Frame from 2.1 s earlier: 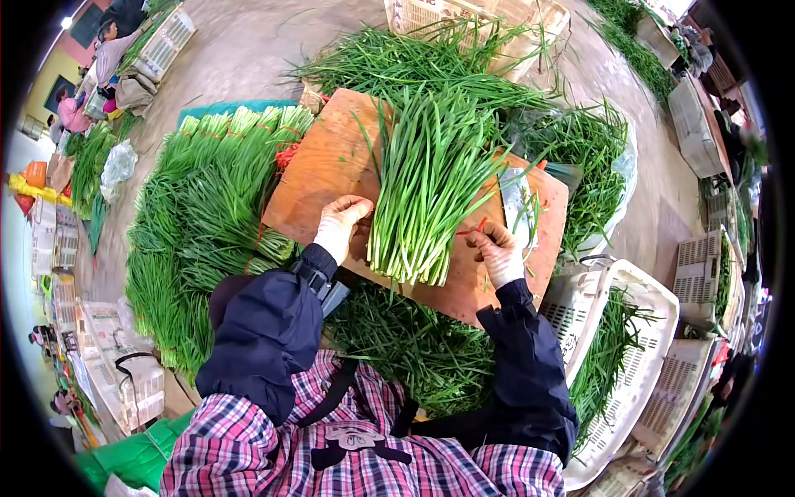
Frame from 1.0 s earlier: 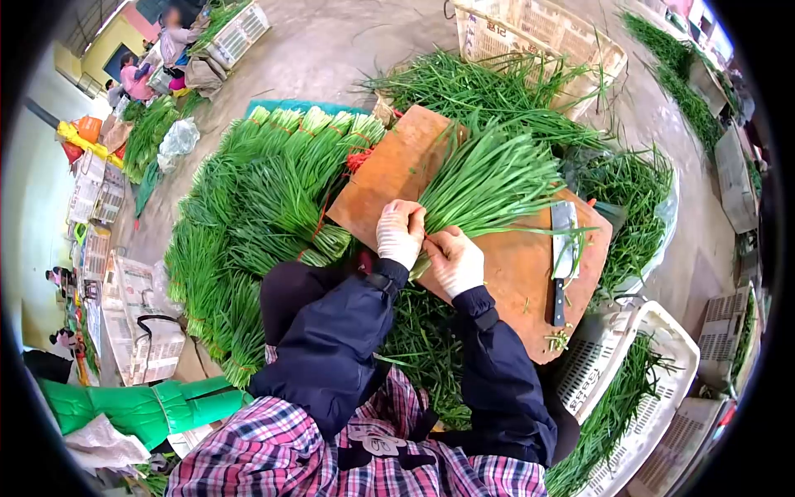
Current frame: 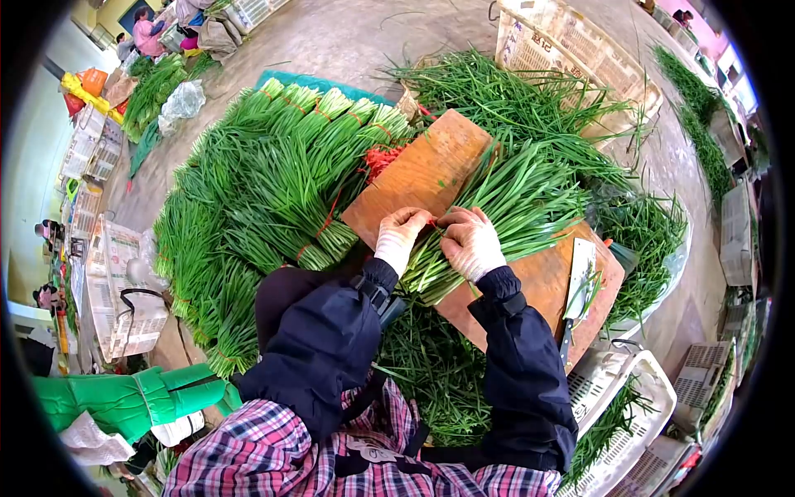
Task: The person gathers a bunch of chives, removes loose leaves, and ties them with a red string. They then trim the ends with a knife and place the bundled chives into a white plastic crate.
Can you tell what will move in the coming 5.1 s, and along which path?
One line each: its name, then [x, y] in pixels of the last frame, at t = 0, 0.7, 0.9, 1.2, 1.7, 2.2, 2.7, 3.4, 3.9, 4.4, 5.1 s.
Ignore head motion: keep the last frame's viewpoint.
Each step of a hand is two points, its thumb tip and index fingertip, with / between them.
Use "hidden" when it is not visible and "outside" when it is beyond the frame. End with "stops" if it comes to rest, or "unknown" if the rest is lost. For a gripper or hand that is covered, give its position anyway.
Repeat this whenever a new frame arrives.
bunch of green chives: [497, 217] [498, 217] [499, 217] [503, 217] [507, 216] [523, 222] [520, 224] [508, 229] [508, 227] [507, 222] [513, 226]
red string: [434, 222] [435, 224] [436, 222] [441, 223] [444, 231] [453, 236] [456, 253] [459, 273] [463, 274] [462, 270] [462, 266]
left hand: [427, 213]/[429, 216] [423, 220]/[425, 201] [431, 222]/[434, 208] [432, 223]/[434, 220] [440, 225]/[437, 224] [447, 253]/[443, 216] [447, 286]/[444, 243] [455, 279]/[445, 226] [457, 281]/[450, 228] [457, 280]/[450, 226] [462, 284]/[450, 229]
right hand: [446, 243]/[446, 241] [444, 240]/[444, 237] [443, 237]/[444, 235] [445, 239]/[445, 234] [447, 240]/[452, 229] [456, 243]/[456, 237] [448, 241]/[452, 234] [483, 298]/[479, 300] [544, 261]/[549, 250] [527, 241]/[526, 237] [577, 262]/[575, 252]

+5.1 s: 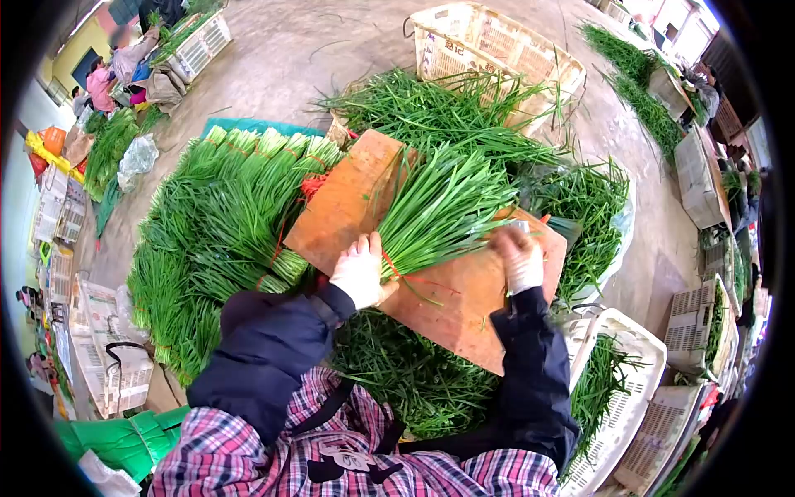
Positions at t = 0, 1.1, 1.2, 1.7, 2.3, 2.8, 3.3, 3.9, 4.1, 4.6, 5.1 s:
bunch of green chives: [430, 220] [430, 229] [435, 232] [443, 254] [447, 254] [452, 258] [453, 256] [457, 260] [456, 262] [455, 265] [465, 267]
red string: [390, 265] [400, 273] [406, 277] [378, 283] [381, 291] [385, 301] [387, 304] [418, 316] [424, 319] hidden hidden
left hand: [393, 280]/[373, 234] [408, 236]/[395, 242] [415, 242]/[405, 246] [409, 264]/[392, 233] [412, 272]/[395, 236] [413, 287]/[400, 241] [410, 290]/[402, 241] [413, 303]/[409, 254] [414, 307]/[411, 259] [414, 312]/[413, 265] [413, 321]/[426, 278]
right hand: [498, 238]/[496, 230] [445, 275]/[444, 276] [431, 288]/[431, 286] [370, 319]/[384, 298] [485, 253]/[488, 247] [545, 255]/[553, 241] [490, 262]/[494, 255] [549, 246]/[559, 229] [510, 233]/[508, 222] [507, 229]/[507, 223] [572, 218]/[573, 202]

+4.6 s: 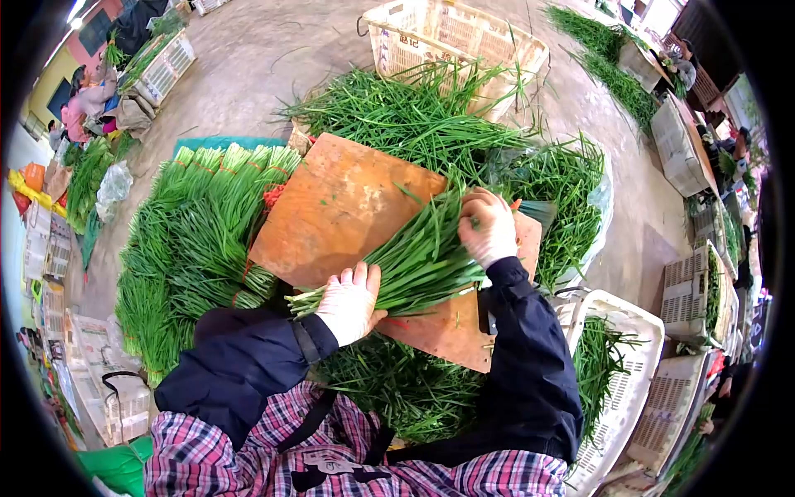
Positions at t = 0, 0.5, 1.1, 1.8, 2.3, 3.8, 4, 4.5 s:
left hand: [378, 316]/[371, 267] [379, 324]/[385, 279] [379, 327]/[390, 289] [376, 325]/[390, 292] [377, 326]/[391, 293] [383, 327]/[388, 298] [382, 331]/[388, 302] [381, 334]/[387, 299]
right hand: [466, 219]/[465, 212] [537, 199]/[536, 182] [467, 297]/[463, 279] [465, 248]/[465, 240] [463, 252]/[463, 244] [395, 299]/[392, 285] [388, 293]/[394, 290] [379, 287]/[383, 284]

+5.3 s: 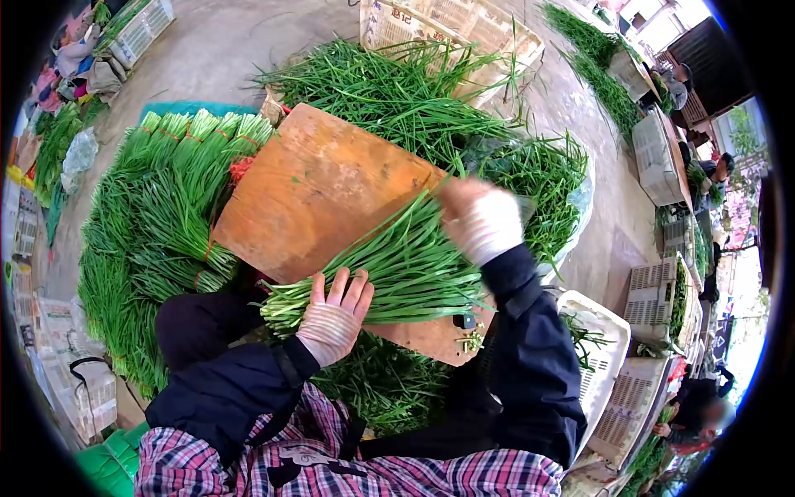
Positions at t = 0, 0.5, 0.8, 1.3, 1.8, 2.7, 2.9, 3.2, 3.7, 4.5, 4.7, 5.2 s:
bunch of green chives: [391, 271] [403, 266] [404, 266] [412, 272] [393, 270] [410, 266] [411, 273] [384, 273] [380, 291] [435, 240] [446, 231] [379, 247]
red string: hidden hidden hidden hidden [323, 302] [325, 301] [326, 301] [327, 301] [331, 356] [333, 336] [334, 330] [335, 312]
left hand: [356, 322]/[366, 286] [355, 325]/[367, 284] [353, 325]/[368, 285] [361, 347]/[373, 288] [350, 257]/[340, 232] [361, 317]/[370, 260] [362, 316]/[372, 261] [357, 248]/[353, 221] [367, 312]/[359, 300] [384, 280]/[401, 245] [370, 255]/[398, 237] [384, 212]/[389, 220]
right hand: [455, 212]/[443, 189] [470, 222]/[470, 212] [475, 226]/[477, 224] [565, 280]/[548, 276] [379, 354]/[375, 343] [449, 264]/[450, 261] [524, 265]/[515, 261] [415, 356]/[398, 345] [374, 311]/[382, 298] [381, 299]/[409, 263] [379, 308]/[407, 273] [409, 240]/[416, 227]

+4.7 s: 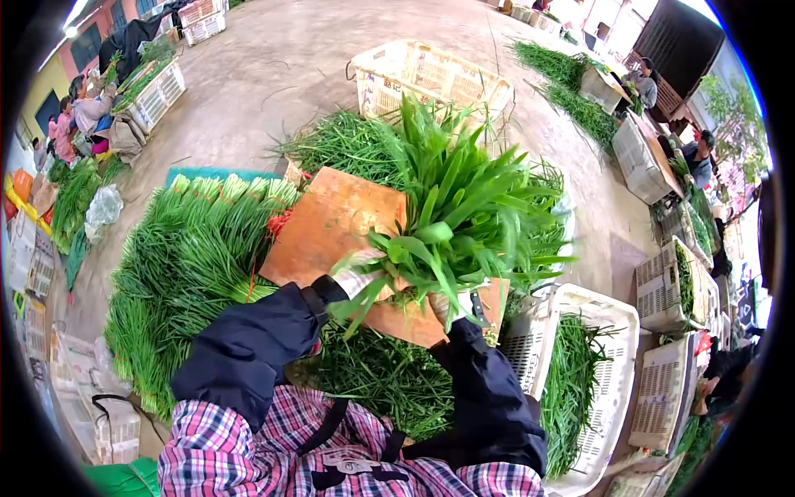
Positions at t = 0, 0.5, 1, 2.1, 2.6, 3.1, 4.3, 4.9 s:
bunch of green chives: [447, 224] [406, 253] [364, 248] [362, 223] [359, 225] [358, 228] [379, 246] [380, 239]
red string: [376, 324] [378, 306] [334, 281] hidden [315, 271] [319, 272] [362, 296] [356, 294]
left hand: [405, 239]/[419, 236] [407, 224]/[409, 236] [334, 283]/[320, 240] [323, 293]/[306, 248] [318, 282]/[302, 245] [319, 285]/[304, 244] [357, 295]/[330, 249] [352, 279]/[328, 247]
right hand: [412, 282]/[427, 258] [426, 242]/[429, 238] [406, 288]/[401, 285] [321, 243]/[315, 247] [333, 256]/[331, 264] [329, 282]/[324, 287] [438, 288]/[442, 275] [430, 245]/[432, 230]

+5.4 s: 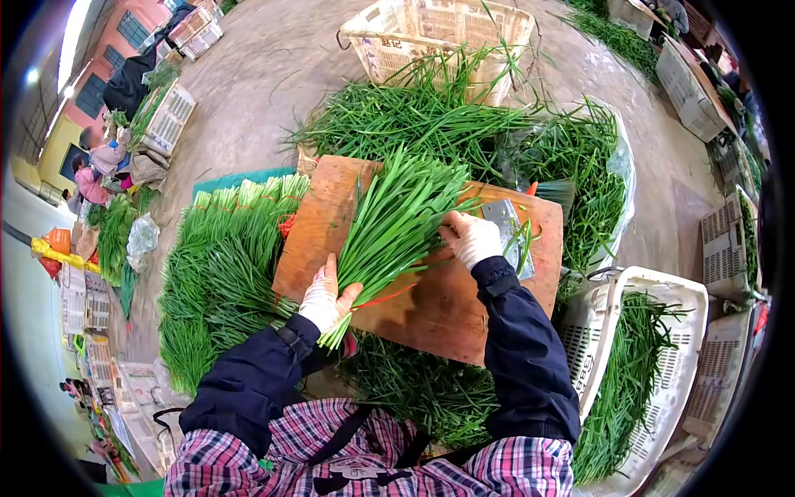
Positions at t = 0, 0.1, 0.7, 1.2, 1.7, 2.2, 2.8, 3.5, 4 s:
bunch of green chives: [386, 234] [386, 234] [385, 234] [386, 235] [385, 235] [386, 235] [386, 237] [385, 237] [374, 265]
red string: [368, 303] [368, 303] [368, 303] [367, 305] [366, 304] [367, 305] [366, 304] [364, 304] [355, 315]
left hand: [359, 290]/[329, 253] [358, 290]/[328, 253] [359, 288]/[330, 253] [359, 288]/[329, 254] [358, 289]/[329, 254] [358, 289]/[330, 254] [357, 288]/[330, 253] [360, 287]/[332, 254] [349, 269]/[352, 262]
right hand: [445, 228]/[449, 222] [452, 222]/[454, 212] [470, 198]/[474, 189] [431, 221]/[436, 215] [456, 213]/[449, 195] [461, 205]/[462, 201] [443, 248]/[446, 244] [504, 194]/[507, 187] [387, 300]/[388, 296]

